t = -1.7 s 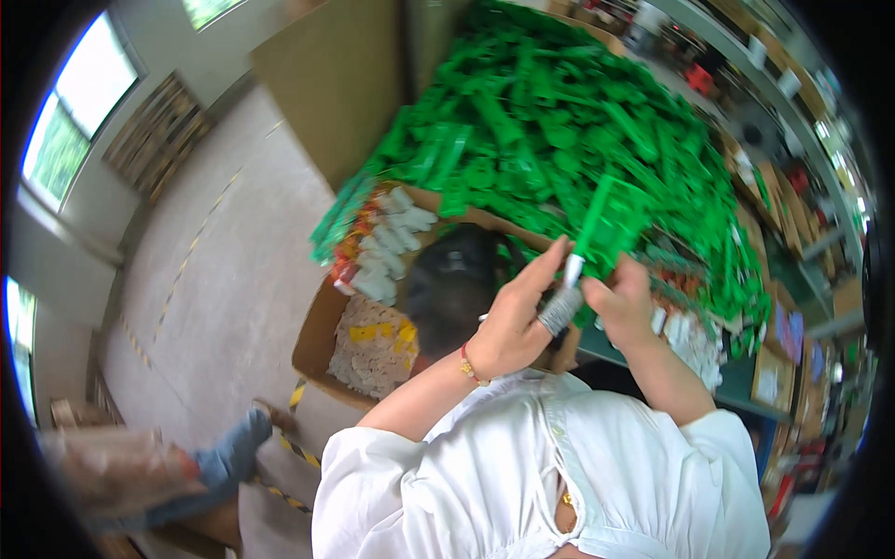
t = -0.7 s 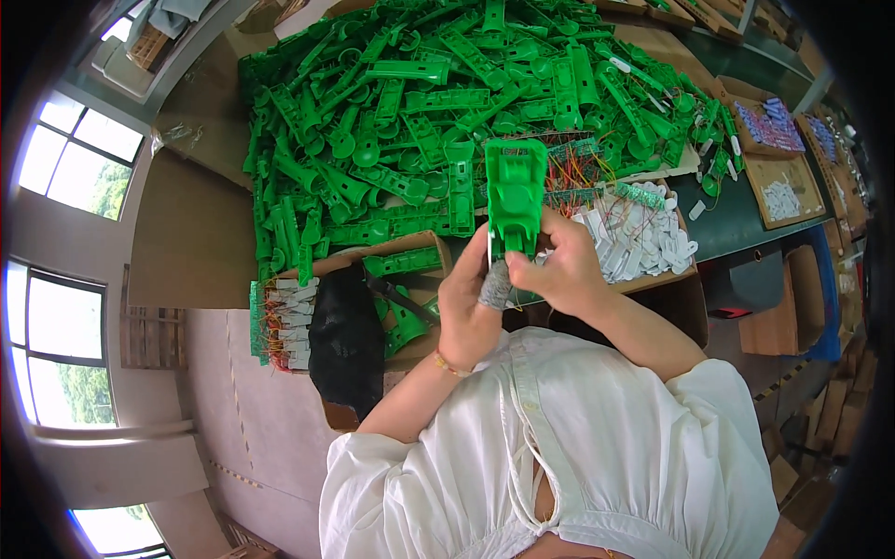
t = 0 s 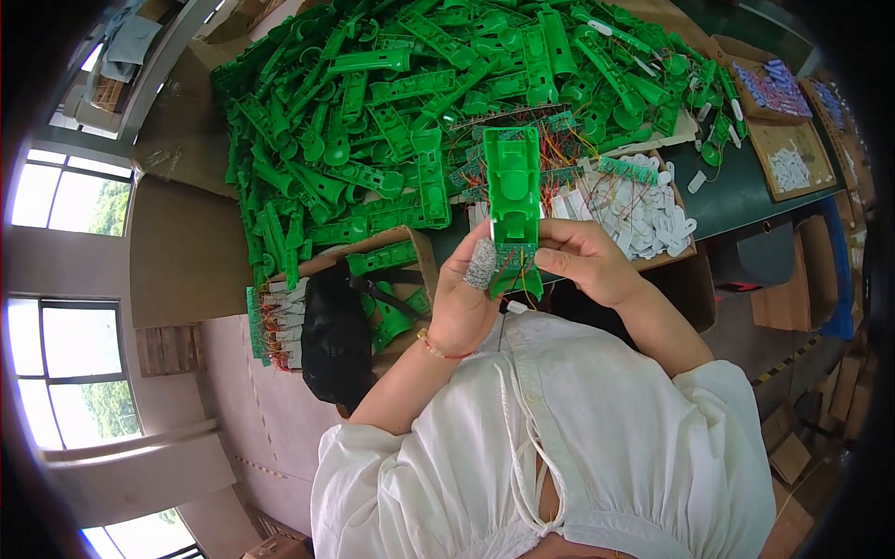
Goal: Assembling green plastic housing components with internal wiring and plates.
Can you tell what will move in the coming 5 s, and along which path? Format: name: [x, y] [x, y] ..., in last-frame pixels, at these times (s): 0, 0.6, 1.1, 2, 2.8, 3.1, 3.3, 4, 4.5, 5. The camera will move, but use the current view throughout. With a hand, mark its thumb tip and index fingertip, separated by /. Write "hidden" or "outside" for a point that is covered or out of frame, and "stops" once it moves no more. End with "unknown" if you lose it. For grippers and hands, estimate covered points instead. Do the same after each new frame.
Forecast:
green plastic housing: [513, 207] [697, 267] hidden hidden hidden hidden hidden hidden hidden hidden
green plastic housing: [432, 179] [432, 179] [379, 182] [520, 220] [552, 209] [549, 219] [549, 212] [485, 173] [463, 167] [469, 183]
white oval plate: hidden hidden [686, 224] [518, 258] hidden hidden hidden [472, 221] [462, 232] hidden
small wired circuit board: [515, 257] [685, 285] hidden hidden hidden hidden hidden hidden hidden hidden
small wired circuit board: hidden hidden hidden hidden hidden hidden hidden [593, 179] [545, 216] [488, 236]
left hand: [501, 255]/[503, 215] [411, 173]/[439, 154] [388, 185]/[387, 186] [538, 282]/[508, 213] [518, 250]/[484, 190] [513, 247]/[505, 231] [525, 246]/[482, 196] [515, 226]/[502, 203] [522, 223]/[499, 192] [439, 200]/[486, 195]
right hand: [542, 256]/[517, 237] [690, 294]/[688, 266] [692, 242]/[689, 226] [527, 257]/[527, 256] [541, 248]/[534, 239] [545, 242]/[540, 233] [549, 242]/[540, 234] [607, 197]/[615, 190] [555, 219]/[556, 205] [512, 253]/[505, 221]

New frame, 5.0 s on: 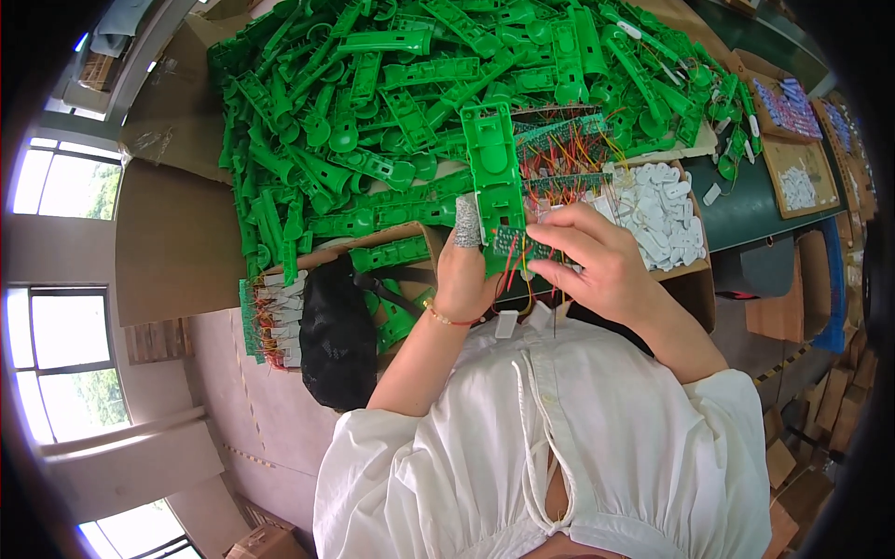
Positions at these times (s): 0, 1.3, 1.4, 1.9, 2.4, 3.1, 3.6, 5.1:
green plastic housing: [495, 184] [508, 206] [515, 201] [513, 187] [481, 165] [543, 206] [572, 239] [638, 251]
white oval plate: hidden [489, 230] [492, 228] [494, 218] [468, 207] [515, 249] [531, 263] hidden
small wired circuit board: [517, 245] [522, 251] [524, 250] [525, 236] [494, 220] [544, 259] hidden hidden
left hand: [462, 200]/[512, 197] [511, 239]/[513, 213] [514, 239]/[514, 209] [513, 222]/[513, 197] [498, 213]/[494, 182] [539, 266]/[531, 204] [554, 283]/[534, 229] [404, 216]/[387, 181]
right hand: [540, 264]/[538, 231] [537, 255]/[544, 238] [536, 256]/[543, 238] [541, 239]/[544, 224] [581, 200]/[591, 151] [555, 256]/[547, 220] [556, 267]/[557, 228] [657, 250]/[634, 209]

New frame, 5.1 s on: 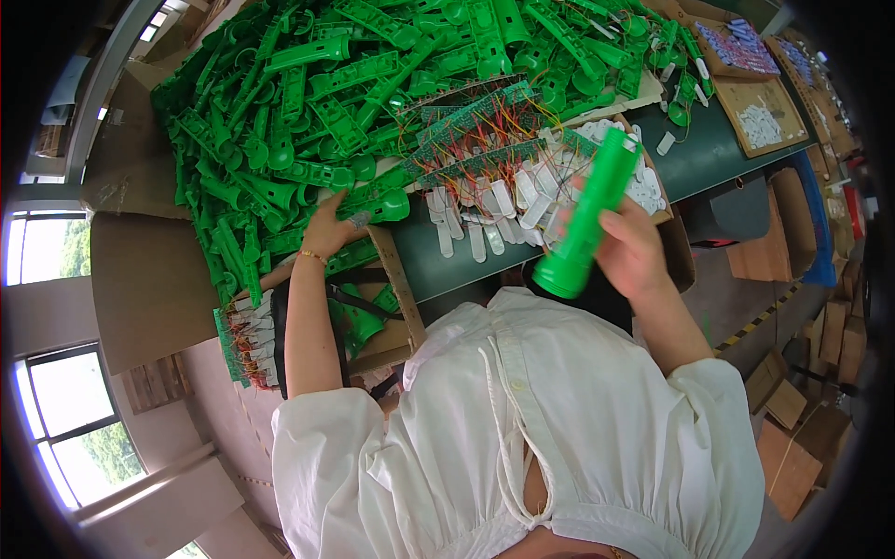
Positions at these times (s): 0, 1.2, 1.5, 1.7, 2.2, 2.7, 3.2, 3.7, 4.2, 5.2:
green plastic housing: [366, 210] [438, 188] [482, 190] [457, 186] [464, 184] [482, 189] [424, 198] [451, 143] [390, 156] [424, 175]
white oval plate: hidden [605, 180] [510, 195] [497, 196] [478, 225] [445, 220] [418, 217] [446, 213] [395, 195] [426, 214]
small wired circuit board: [579, 143] [579, 143] [579, 143] [579, 143] [579, 143] [579, 143] [577, 138] [517, 184] [479, 193] [449, 224]
left hand: [360, 215]/[340, 183] [388, 217]/[410, 212] [464, 220]/[494, 210] [478, 231]/[473, 180] [488, 245]/[408, 180] [450, 246]/[399, 192] [431, 221]/[445, 206] [494, 204]/[477, 170] [416, 177]/[426, 162] [388, 200]/[440, 168]
right hand: [609, 209]/[582, 172] [609, 185]/[607, 183] [518, 195]/[520, 196] [506, 199]/[506, 196] [482, 227]/[486, 224] [487, 231]/[477, 222] [576, 147]/[579, 123] [535, 193]/[542, 181] [504, 209]/[493, 182] [473, 241]/[459, 214]

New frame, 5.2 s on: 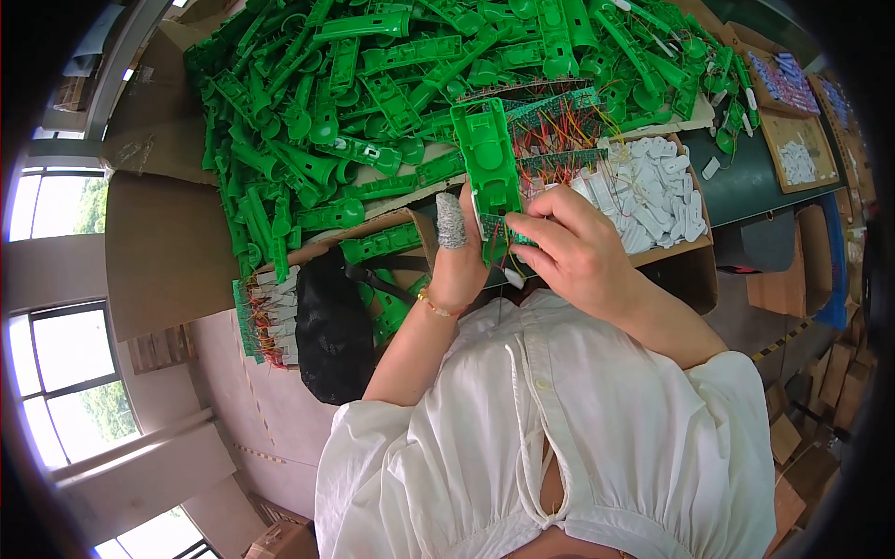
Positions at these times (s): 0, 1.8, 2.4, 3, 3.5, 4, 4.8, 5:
green plastic housing: [489, 175] [525, 181] [542, 189] [720, 266] hidden hidden hidden hidden
green plastic housing: [364, 152] [364, 152] [364, 152] [364, 152] [366, 152] [494, 182] [526, 192] [533, 189]
white oval plate: [477, 212] [506, 215] [513, 222] [698, 288] hidden hidden hidden hidden
white oval plate: hidden hidden hidden hidden hidden [674, 179] [556, 217] [543, 232]
small wired circuit board: [506, 228] [528, 226] [533, 235] [702, 279] hidden hidden hidden hidden
left hand: [442, 194]/[493, 164] [486, 189]/[523, 165] [514, 212]/[547, 196] [365, 190]/[369, 173] [347, 174]/[352, 149] [495, 201]/[488, 151] [551, 270]/[537, 189] [551, 267]/[540, 187]
right hand: [524, 245]/[517, 218] [539, 225]/[528, 186] [548, 238]/[535, 211] [714, 290]/[705, 269] [685, 234]/[684, 224] [667, 192]/[663, 174] [561, 216]/[564, 199] [554, 224]/[558, 209]

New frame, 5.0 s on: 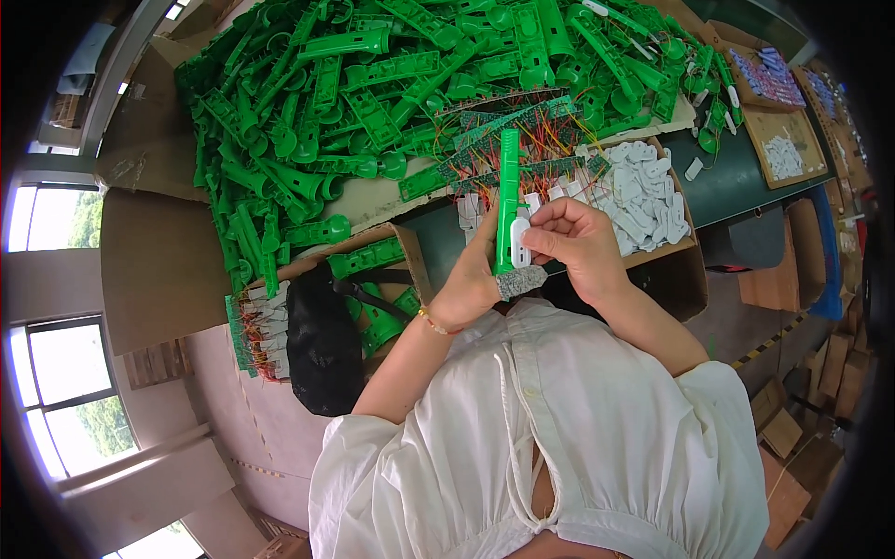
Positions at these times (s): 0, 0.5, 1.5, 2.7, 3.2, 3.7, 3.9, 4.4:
green plastic housing: [508, 200] [482, 210] [493, 168] [518, 202] [521, 214] [514, 219] [534, 220] [538, 217]
white oval plate: [520, 242] [478, 233] [475, 236] [484, 239] [491, 247] [482, 236] [494, 246] [499, 247]
small wired circuit board: hidden hidden [544, 216] [505, 253] [507, 260] [506, 257] [516, 268] [519, 265]
left hand: [529, 275]/[518, 197] [484, 239]/[487, 218] [525, 219]/[496, 181] [460, 227]/[496, 180] [477, 231]/[514, 194] [504, 248]/[515, 209] [513, 269]/[513, 207] [517, 272]/[516, 203]
right hand: [531, 233]/[536, 218] [553, 201]/[550, 192] [552, 224]/[557, 202] [531, 262]/[522, 238] [528, 267]/[522, 245] [538, 260]/[537, 206] [531, 278]/[515, 240] [534, 266]/[524, 228]

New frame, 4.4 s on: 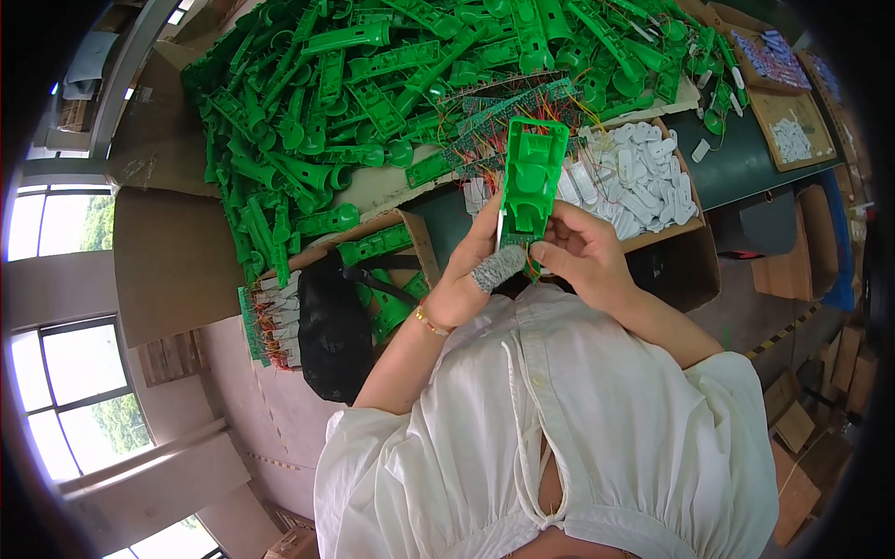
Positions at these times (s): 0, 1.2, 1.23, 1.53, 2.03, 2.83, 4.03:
green plastic housing: [531, 189] [689, 263] [681, 263] hidden hidden hidden hidden
green plastic housing: [326, 221] [335, 218] [334, 219] [325, 177] [497, 187] [555, 175] [500, 180]
white oval plate: hidden hidden hidden hidden [647, 190] [583, 225] [562, 218]
left hand: [519, 250]/[517, 182] [320, 224]/[334, 200] [321, 224]/[334, 200] [304, 175]/[284, 160] [460, 198]/[449, 192] [538, 243]/[489, 166] [540, 254]/[441, 167]
right hand: [536, 244]/[526, 207] [712, 260]/[705, 244] [711, 256]/[705, 240] [693, 216]/[691, 210] [646, 198]/[654, 187] [593, 228]/[600, 199] [558, 217]/[548, 215]

